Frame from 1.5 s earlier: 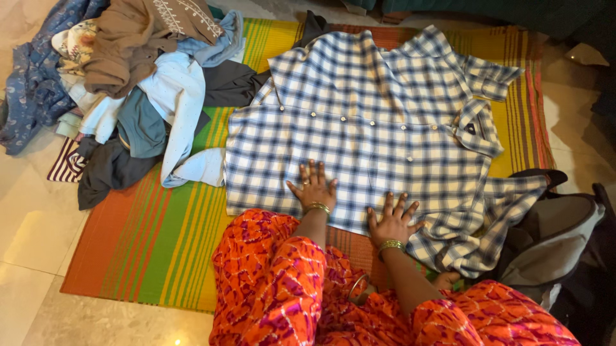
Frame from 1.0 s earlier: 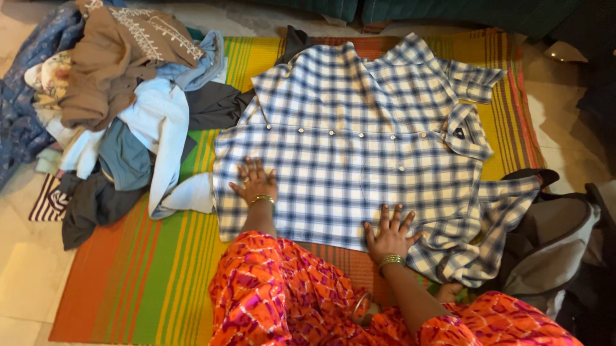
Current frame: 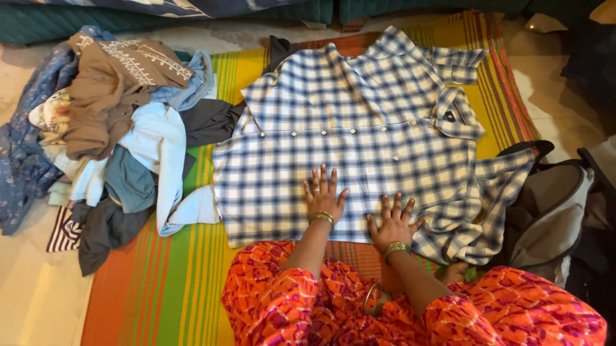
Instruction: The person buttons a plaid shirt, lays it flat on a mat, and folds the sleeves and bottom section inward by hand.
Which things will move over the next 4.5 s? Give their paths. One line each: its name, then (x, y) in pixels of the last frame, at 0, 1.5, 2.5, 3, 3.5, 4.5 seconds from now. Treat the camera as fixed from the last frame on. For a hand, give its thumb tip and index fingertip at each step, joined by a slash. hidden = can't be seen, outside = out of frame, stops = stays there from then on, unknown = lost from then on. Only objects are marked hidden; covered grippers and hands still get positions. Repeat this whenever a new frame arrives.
blue and white plaid shirt: (348, 142) (348, 142) (348, 142) (348, 142) (348, 151) (365, 141)
left hand: (347, 189)/(334, 169) (338, 201)/(327, 183) (337, 200)/(326, 181) (336, 200)/(325, 181) (306, 205)/(279, 203) (243, 188)/(254, 190)
right hand: (369, 216)/(386, 195) (445, 161)/(460, 148) (410, 150)/(418, 133) (420, 170)/(435, 157) (435, 205)/(470, 194) (527, 179)/(522, 174)

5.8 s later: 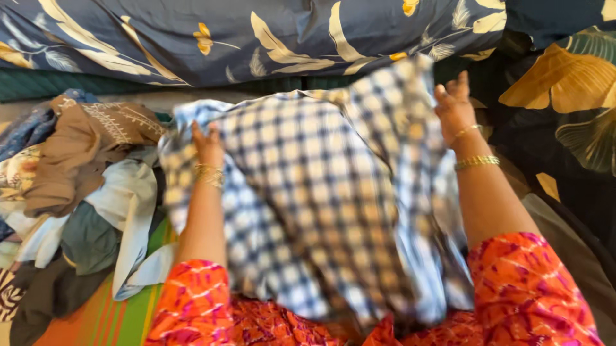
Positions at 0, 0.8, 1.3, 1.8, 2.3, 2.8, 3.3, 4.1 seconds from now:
blue and white plaid shirt: (313, 197) (326, 179) (317, 189) (319, 191) (316, 192) (315, 195) (316, 187) (313, 102)
left hand: (218, 125)/(200, 121) (259, 243)/(230, 240) (196, 253)/(187, 263) (231, 244)/(220, 249) (171, 266)/(168, 269) (215, 248)/(201, 265) (195, 247)/(200, 252) (113, 107)/(121, 105)
right hand: (437, 94)/(453, 73) (411, 236)/(432, 228) (412, 244)/(433, 248) (453, 218)/(436, 213) (497, 235)/(506, 235) (436, 279)/(457, 292) (401, 296)/(404, 263) (515, 127)/(520, 110)

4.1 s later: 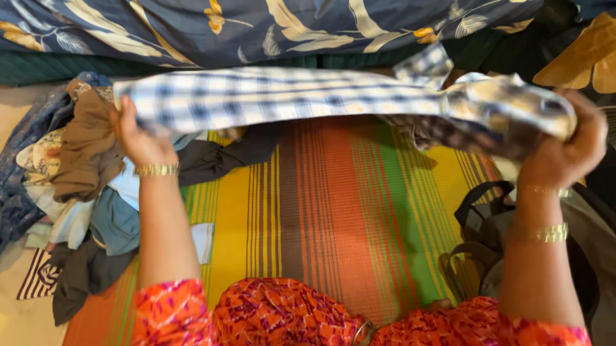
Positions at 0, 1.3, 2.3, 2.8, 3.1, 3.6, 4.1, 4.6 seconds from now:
blue and white plaid shirt: (332, 96) (310, 176) (303, 175) (303, 175) (304, 174) (318, 183) (317, 175) (323, 175)
grey bag with black straps: (553, 255) (553, 255) (553, 255) (596, 316) (573, 301) stops
left hand: (130, 102)/(138, 100) (192, 242)/(177, 250) (383, 272)/(375, 238) (371, 273)/(361, 245) (369, 274)/(362, 250) (386, 289)/(380, 278) (256, 230)/(238, 224) (247, 237)/(235, 237)
right hand: (545, 123)/(552, 106) (445, 212)/(446, 203) (444, 239)/(466, 231) (505, 227)/(513, 227) (452, 225)/(469, 221) (538, 227)/(539, 230) (443, 224)/(458, 219) (430, 232)/(440, 236)

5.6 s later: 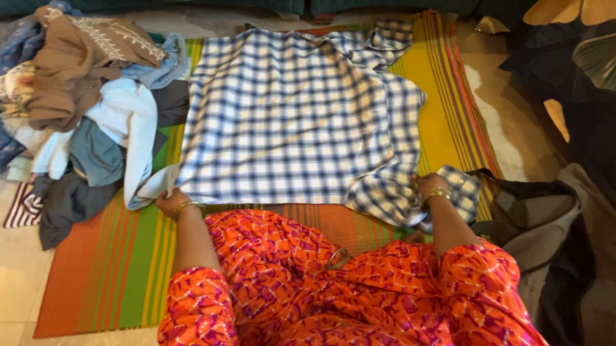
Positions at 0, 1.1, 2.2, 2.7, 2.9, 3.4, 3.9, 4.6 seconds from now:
blue and white plaid shirt: (303, 117) (311, 139) (314, 109) (308, 110) (312, 109) (320, 118) (327, 128) (328, 130)
left hand: (174, 184)/(163, 191) (186, 209)/(176, 204) (188, 126)/(168, 116) (197, 163)/(185, 165) (209, 162)/(191, 162) (203, 177)/(193, 173) (205, 173)/(199, 178) (207, 182)/(194, 180)
right hand: (414, 178)/(423, 181) (436, 204)/(445, 207) (424, 81)/(449, 59) (438, 151)/(436, 158) (430, 150)/(424, 158) (446, 157)/(455, 161) (441, 195)/(468, 174) (430, 202)/(452, 194)

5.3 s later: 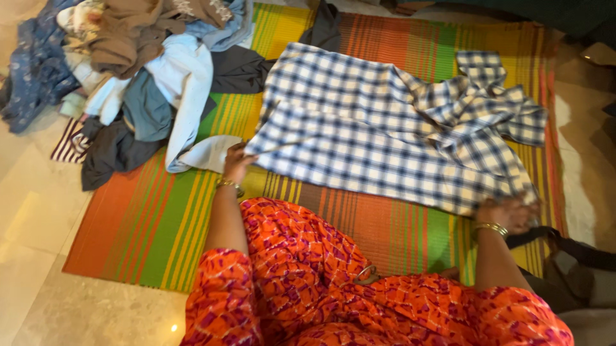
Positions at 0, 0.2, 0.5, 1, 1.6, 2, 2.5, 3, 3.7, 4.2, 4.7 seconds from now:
left hand: (258, 154)/(253, 150) (245, 164)/(239, 162) (239, 178)/(225, 174) (364, 168)/(361, 155) (298, 144)/(280, 131) (276, 137)/(262, 125) (433, 182)/(421, 158) (369, 162)/(363, 140) (283, 139)/(278, 120) (351, 179)/(339, 162) (347, 184)/(333, 166)
right hand: (488, 197)/(531, 194) (476, 199)/(505, 190) (469, 203)/(495, 194) (360, 192)/(365, 168) (469, 188)/(493, 181) (468, 190)/(491, 183) (468, 191)/(492, 185) (469, 191)/(492, 186) (474, 190)/(499, 185) (354, 188)/(365, 172) (419, 188)/(443, 177)

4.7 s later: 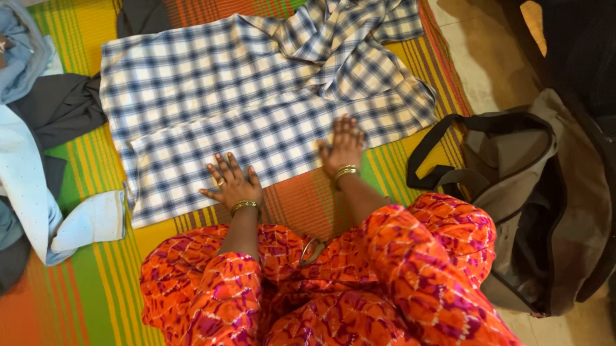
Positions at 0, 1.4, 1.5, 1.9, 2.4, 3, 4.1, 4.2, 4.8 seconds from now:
blue and white plaid shirt: (269, 101) (269, 101) (269, 101) (269, 101) (269, 101) (269, 101) (294, 90) (294, 89) (286, 101)
left hand: (249, 168)/(228, 154) (345, 166)/(311, 132) (325, 169)/(288, 139) (269, 177)/(220, 150) (200, 180)/(138, 160) (234, 170)/(188, 145) (327, 173)/(315, 151) (328, 175)/(315, 151) (327, 180)/(315, 156)
right hand: (321, 141)/(340, 117) (386, 123)/(412, 109) (386, 123)/(413, 109) (388, 125)/(415, 111) (392, 122)/(419, 108) (391, 109)/(421, 92) (338, 59)/(334, 50) (320, 110)/(304, 95) (325, 115)/(347, 76)

